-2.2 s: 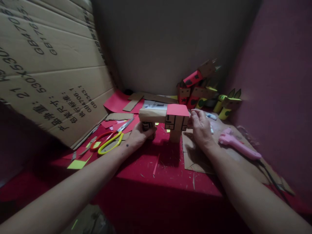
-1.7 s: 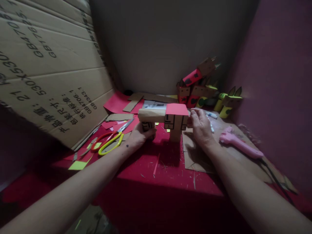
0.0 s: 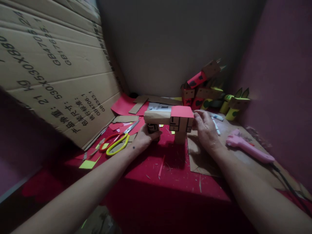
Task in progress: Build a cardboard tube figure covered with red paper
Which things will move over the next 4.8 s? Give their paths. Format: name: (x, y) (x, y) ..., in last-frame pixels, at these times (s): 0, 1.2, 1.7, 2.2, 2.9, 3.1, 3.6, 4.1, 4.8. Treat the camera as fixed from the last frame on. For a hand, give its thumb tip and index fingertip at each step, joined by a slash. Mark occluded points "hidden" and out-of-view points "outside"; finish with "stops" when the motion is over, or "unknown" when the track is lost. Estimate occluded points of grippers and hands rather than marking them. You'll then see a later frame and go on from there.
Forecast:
cardboard box figure with two tubes and a red top: (179, 121) (179, 121) (180, 121) (183, 117) (189, 110) (187, 109) (190, 108) (196, 110) (212, 103)
short cardboard tube with black markings: (153, 130) (154, 130) (154, 131) (153, 130) (156, 129) (156, 130) (156, 127) (151, 125) (171, 120)
left hand: (164, 132)/(158, 132) (162, 138)/(157, 130) (161, 138)/(157, 130) (161, 137)/(157, 130) (161, 133)/(160, 128) (162, 133)/(161, 128) (162, 137)/(160, 130) (161, 131)/(158, 124) (178, 128)/(173, 125)
right hand: (195, 113)/(193, 113) (197, 125)/(195, 103) (181, 144)/(177, 124) (181, 139)/(180, 126) (189, 135)/(183, 121) (190, 133)/(184, 123) (191, 134)/(184, 122) (192, 131)/(188, 121) (199, 121)/(203, 115)

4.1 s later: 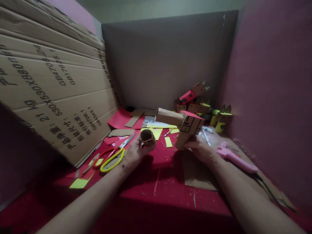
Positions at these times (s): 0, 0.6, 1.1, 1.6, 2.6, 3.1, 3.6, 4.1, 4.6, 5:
cardboard box figure with two tubes and a red top: (188, 124) (201, 118) (195, 118) (192, 122) (190, 124) stops
short cardboard tube with black markings: (147, 138) (166, 133) (171, 131) (175, 132) stops
large red paper sheet: (122, 119) (122, 119) (122, 119) (122, 119) (122, 119) (122, 119) (122, 119) (122, 119) (124, 113) (132, 117)
left hand: (157, 145)/(154, 138) (172, 141)/(168, 138) (168, 136)/(170, 134) (176, 148)/(179, 150) (176, 154)/(180, 156) (176, 156)/(180, 158) (161, 140)/(164, 141) (140, 125)/(139, 128) (138, 116)/(137, 118) (136, 102)/(134, 105)
right hand: (185, 144)/(182, 134) (191, 134)/(195, 129) (190, 134)/(191, 132) (193, 133)/(192, 133) (192, 168)/(186, 153) unknown

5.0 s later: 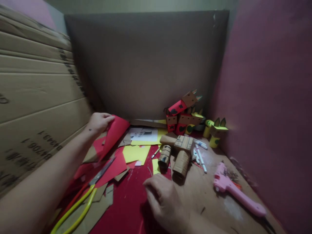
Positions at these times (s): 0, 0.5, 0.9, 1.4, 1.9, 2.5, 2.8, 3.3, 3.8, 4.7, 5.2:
large red paper sheet: (111, 135) (108, 125) (126, 168) (131, 182) (131, 173) (130, 170) (132, 168) (135, 166) (134, 163) (121, 143) (119, 141)
left hand: (114, 118)/(113, 120) (106, 96)/(106, 97) (143, 191)/(144, 193) (110, 154)/(111, 150) (118, 161)/(122, 160) (118, 161)/(121, 161) (118, 169)/(123, 164) (116, 170)/(121, 166) (116, 171)/(120, 167) (109, 155)/(109, 152) (106, 153)/(107, 150)
right hand: (148, 189)/(142, 191) (145, 201)/(139, 204) (154, 172)/(148, 174) (147, 187)/(145, 175) (150, 183)/(146, 172) (149, 182)/(146, 176) (150, 181)/(146, 173) (150, 185)/(147, 172) (150, 180)/(148, 171) (156, 174)/(151, 165) (162, 160)/(159, 153)

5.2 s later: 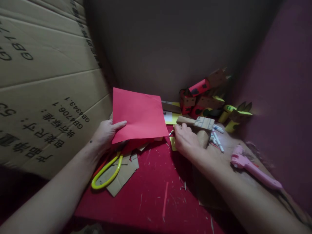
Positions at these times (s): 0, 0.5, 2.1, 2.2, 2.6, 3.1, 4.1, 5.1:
cardboard box figure with two tubes and a red top: (203, 125) (203, 125) (198, 127) (198, 126) (194, 135) (192, 138) (192, 144) (192, 144)
short cardboard tube with black markings: (178, 132) (163, 140) (160, 156) stops
large red paper sheet: (139, 116) (147, 125) (139, 118) (138, 120) (145, 114) (148, 117) (144, 129) (155, 118)
left hand: (130, 125)/(129, 122) (134, 132)/(137, 129) (128, 125)/(128, 121) (128, 125)/(128, 121) (131, 124)/(134, 121) (132, 126)/(136, 123) (134, 127)/(139, 127) (138, 129)/(142, 125)
right hand: (180, 137)/(176, 132) (168, 143)/(168, 133) (193, 128)/(200, 117) (195, 126)/(201, 117) (199, 131)/(190, 122) (196, 140)/(191, 127) (189, 149)/(185, 132) (186, 151)/(178, 130)

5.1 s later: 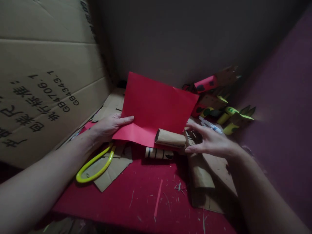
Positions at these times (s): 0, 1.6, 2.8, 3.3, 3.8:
cardboard box figure with two tubes and a red top: (193, 142) (193, 149) hidden hidden hidden
large red paper sheet: (155, 110) (147, 132) (170, 91) (168, 93) (164, 103)
left hand: (136, 120)/(140, 117) (132, 115)/(131, 115) (156, 129)/(165, 112) (176, 126)/(179, 114) (176, 133)/(176, 125)
right hand: (185, 149)/(180, 126) (183, 139)/(179, 131) unknown

